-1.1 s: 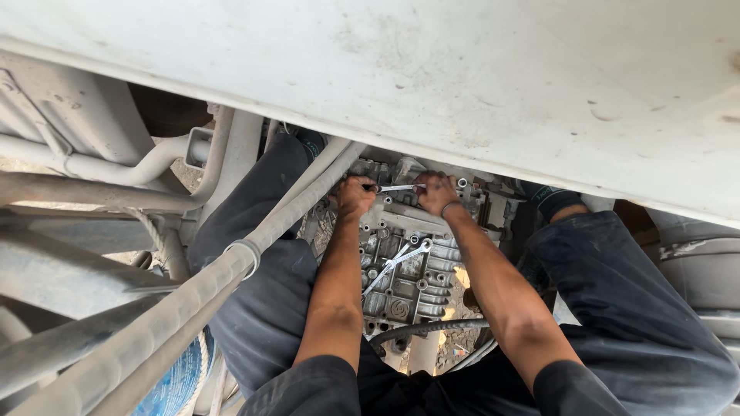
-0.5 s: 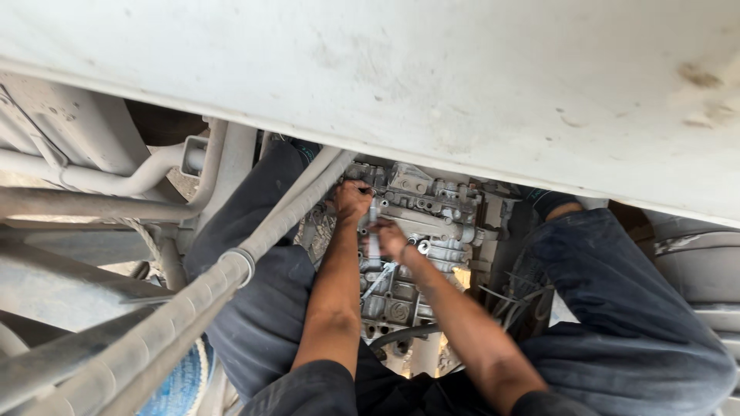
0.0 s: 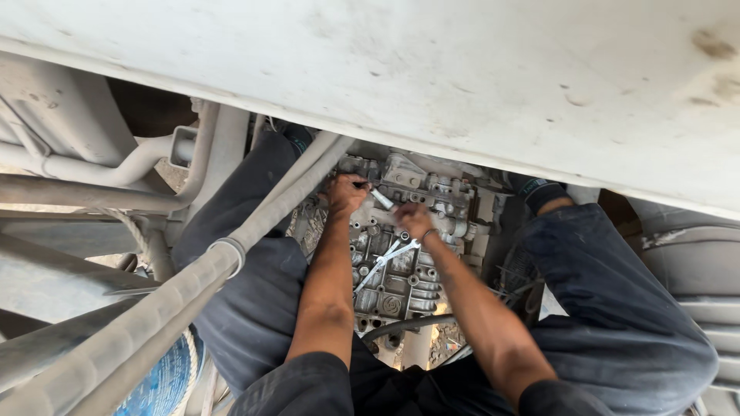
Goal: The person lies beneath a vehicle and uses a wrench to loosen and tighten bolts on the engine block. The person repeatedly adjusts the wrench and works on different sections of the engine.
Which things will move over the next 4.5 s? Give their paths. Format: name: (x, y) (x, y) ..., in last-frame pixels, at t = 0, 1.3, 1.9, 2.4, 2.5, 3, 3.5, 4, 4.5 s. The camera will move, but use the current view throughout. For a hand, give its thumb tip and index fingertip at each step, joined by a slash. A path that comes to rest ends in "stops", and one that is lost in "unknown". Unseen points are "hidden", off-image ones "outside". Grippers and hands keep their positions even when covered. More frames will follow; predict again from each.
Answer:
long silver double-ended ring wrench: (400, 215) (395, 214) (357, 227) (410, 185) (420, 188) (509, 222) (496, 257) (486, 258) (474, 259)
left hand: (374, 183)/(367, 178) (369, 186)/(366, 178) (371, 184)/(365, 177) (364, 170)/(360, 166) (363, 172)/(359, 168) (368, 187)/(364, 176) (365, 189)/(357, 180) (366, 183)/(351, 186) (360, 196)/(358, 180)
right hand: (382, 199)/(381, 201) (375, 204)/(379, 204) (352, 209)/(347, 215) (397, 183)/(406, 177) (405, 187)/(412, 183) (499, 230)/(508, 226) (485, 263)/(491, 253) (475, 267)/(479, 254) (464, 268)/(466, 258)

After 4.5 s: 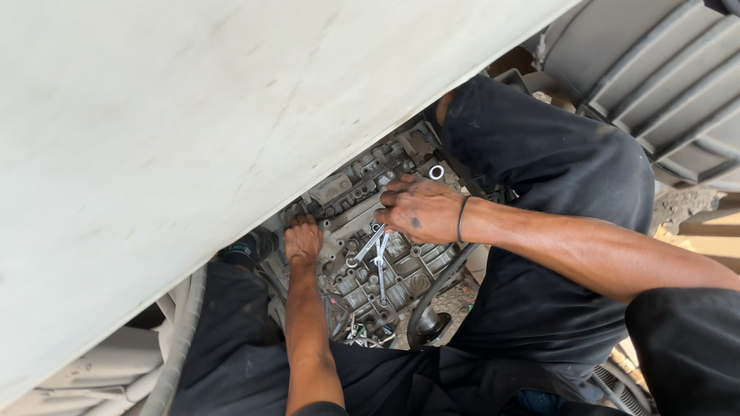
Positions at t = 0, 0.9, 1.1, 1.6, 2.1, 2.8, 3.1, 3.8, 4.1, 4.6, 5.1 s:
long silver double-ended ring wrench: (393, 218) (401, 209) (401, 207) stops
right hand: (389, 233)/(389, 221) (396, 226)/(391, 213) (398, 221)/(393, 208) stops

